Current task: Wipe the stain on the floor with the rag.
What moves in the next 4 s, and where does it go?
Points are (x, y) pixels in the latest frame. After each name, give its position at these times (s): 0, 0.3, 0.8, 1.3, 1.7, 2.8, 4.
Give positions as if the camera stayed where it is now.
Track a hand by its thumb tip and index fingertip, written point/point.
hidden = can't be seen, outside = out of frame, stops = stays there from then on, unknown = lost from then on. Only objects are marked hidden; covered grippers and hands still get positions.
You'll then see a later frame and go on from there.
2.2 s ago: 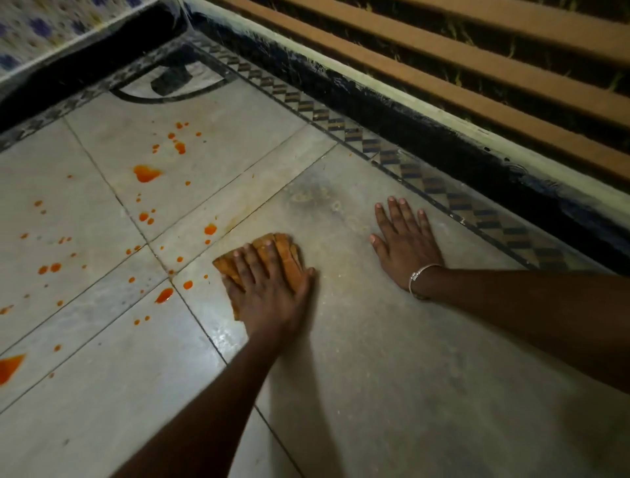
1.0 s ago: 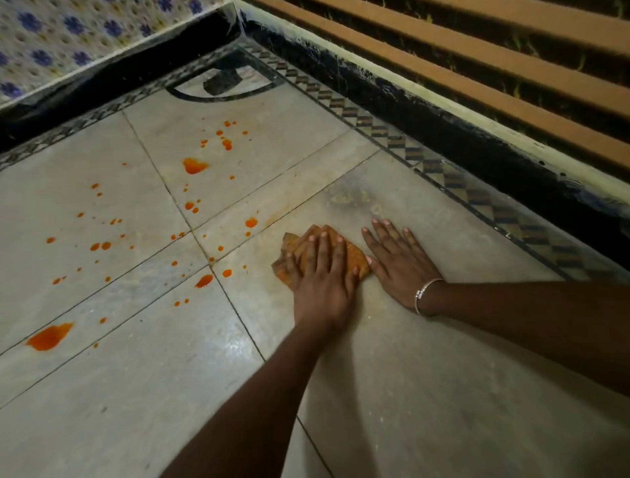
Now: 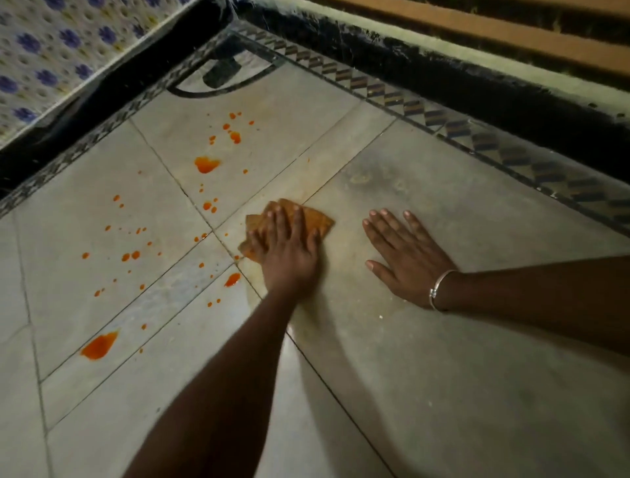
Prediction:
orange rag: (285, 231) (218, 289) (308, 319) (279, 304) (295, 270) (292, 235) (238, 143)
left hand: (313, 229)/(294, 207) (248, 277)/(222, 263) (299, 294)/(304, 308) (213, 293)/(207, 284) (331, 269)/(300, 239) (322, 234)/(298, 207) (154, 146)/(214, 101)
right hand: (372, 260)/(373, 223) (373, 263)/(374, 229) (365, 266)/(362, 228) (357, 267)/(351, 232) (342, 234)/(336, 201) (350, 227)/(346, 193) (264, 69)/(276, 113)

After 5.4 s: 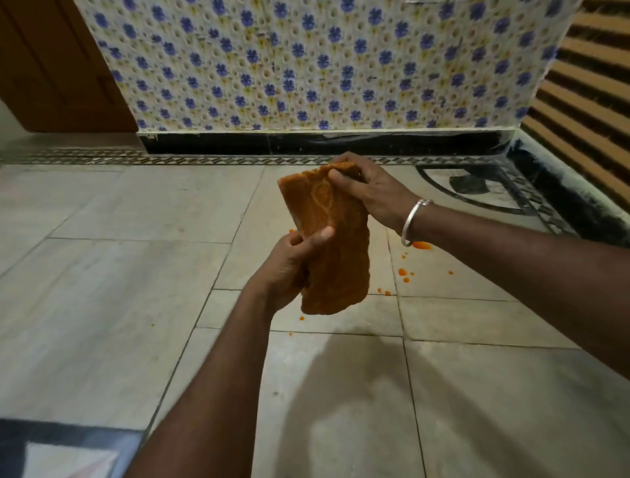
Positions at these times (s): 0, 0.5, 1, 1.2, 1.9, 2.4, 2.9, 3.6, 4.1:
orange rag: (329, 237) (335, 288) (329, 277) (323, 272) (308, 331) (284, 290) (308, 311) (243, 330) (301, 342)
left hand: (334, 232)/(333, 227) (313, 235)/(295, 238) (304, 283)/(300, 274) (295, 272)/(305, 267) (328, 331)/(320, 301) (306, 297)/(298, 271) (336, 317)/(327, 289) (287, 323)/(248, 305) (311, 332)/(309, 321)
right hand: (333, 172)/(327, 175) (352, 264)/(349, 221) (343, 273)/(342, 247) (340, 263)/(343, 248) (351, 334)/(351, 306) (342, 335)/(347, 307) stops

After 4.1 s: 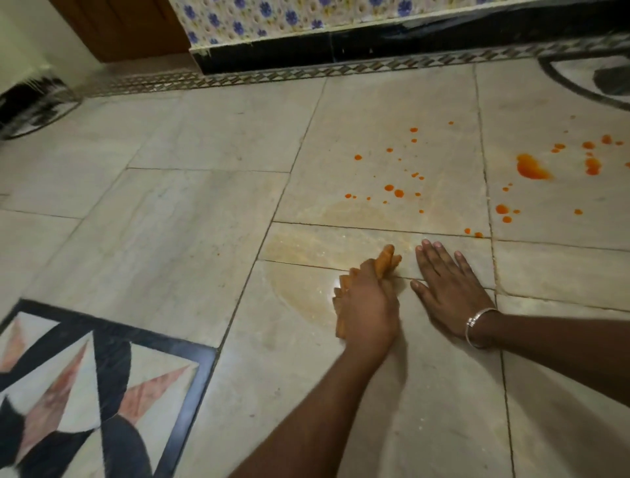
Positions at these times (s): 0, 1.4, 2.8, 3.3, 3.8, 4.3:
orange rag: (366, 286) (306, 305) (249, 233) (253, 324) (380, 264) (408, 221)
left hand: (378, 276)/(376, 263) (336, 311)/(312, 285) (268, 230)/(254, 215) (275, 320)/(252, 304) (345, 241)/(379, 243) (395, 205)/(406, 197)
right hand: (417, 280)/(422, 245) (373, 275)/(374, 243) (346, 269)/(353, 241) (346, 260)/(352, 241) (410, 204)/(395, 243) (433, 178)/(424, 172)

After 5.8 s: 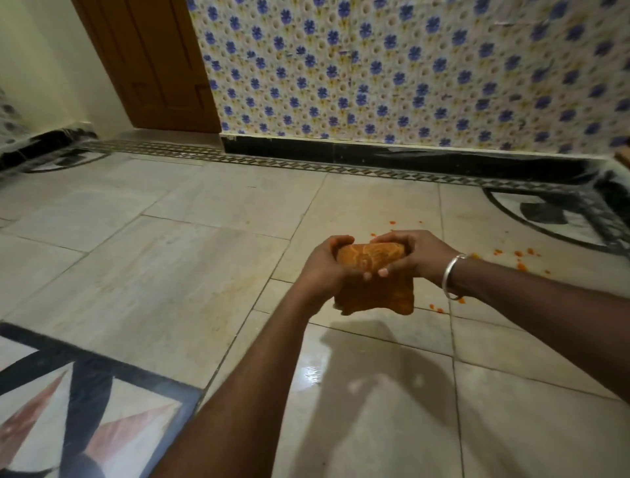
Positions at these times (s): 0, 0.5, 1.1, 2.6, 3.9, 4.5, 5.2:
orange rag: (374, 279) (442, 230) outside (617, 331) outside outside outside
left hand: (370, 276)/(354, 243) (433, 218)/(424, 209) (613, 223)/(613, 211) outside/(629, 320) outside outside outside
right hand: (379, 273)/(372, 245) (461, 213)/(465, 210) outside outside outside outside outside

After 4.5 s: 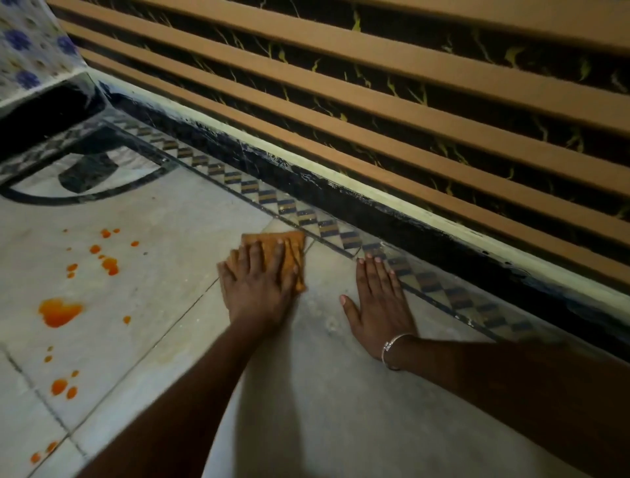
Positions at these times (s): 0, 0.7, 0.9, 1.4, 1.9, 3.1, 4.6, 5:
orange rag: (268, 261) (227, 272) (264, 317) (264, 326) (182, 317) (103, 357) outside outside
left hand: (296, 267)/(277, 239) (257, 275)/(234, 251) (317, 327)/(270, 288) (283, 325)/(282, 337) (156, 320)/(138, 316) (137, 342)/(111, 315) outside outside
right hand: (345, 294)/(364, 261) (346, 295)/(365, 260) (341, 291)/(357, 256) (297, 341)/(267, 305) (176, 318)/(190, 300) (159, 319)/(159, 283) (106, 358)/(103, 318) (12, 439)/(14, 389)

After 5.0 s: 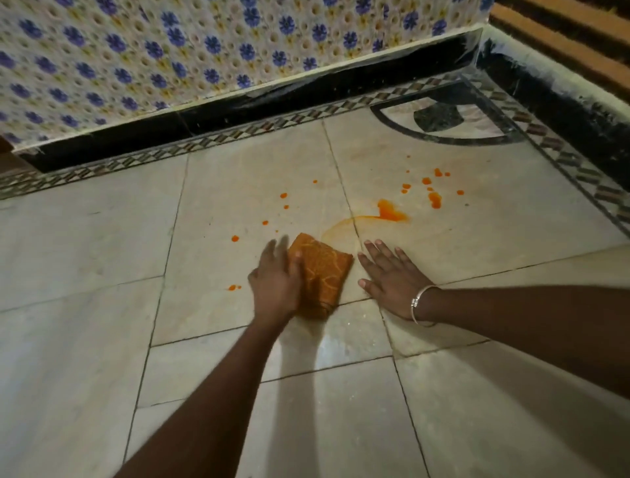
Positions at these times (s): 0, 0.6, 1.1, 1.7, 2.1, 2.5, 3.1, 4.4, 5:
orange rag: (317, 275) (257, 265) (282, 252) (271, 324) (291, 309) (257, 304) (189, 331) (206, 288) (314, 106)
left hand: (293, 252)/(282, 237) (283, 261)/(266, 242) (309, 256)/(296, 233) (313, 310)/(271, 293) (282, 282)/(290, 281) (250, 294)/(232, 276) (208, 319)/(179, 311) (174, 279)/(203, 278) (313, 83)/(304, 97)
right hand: (360, 278)/(360, 248) (347, 275)/(354, 244) (347, 276)/(354, 246) (347, 276)/(354, 244) (336, 272)/(343, 244) (281, 298)/(282, 265) (294, 291)/(300, 261) (253, 254)/(257, 272) (306, 94)/(315, 78)

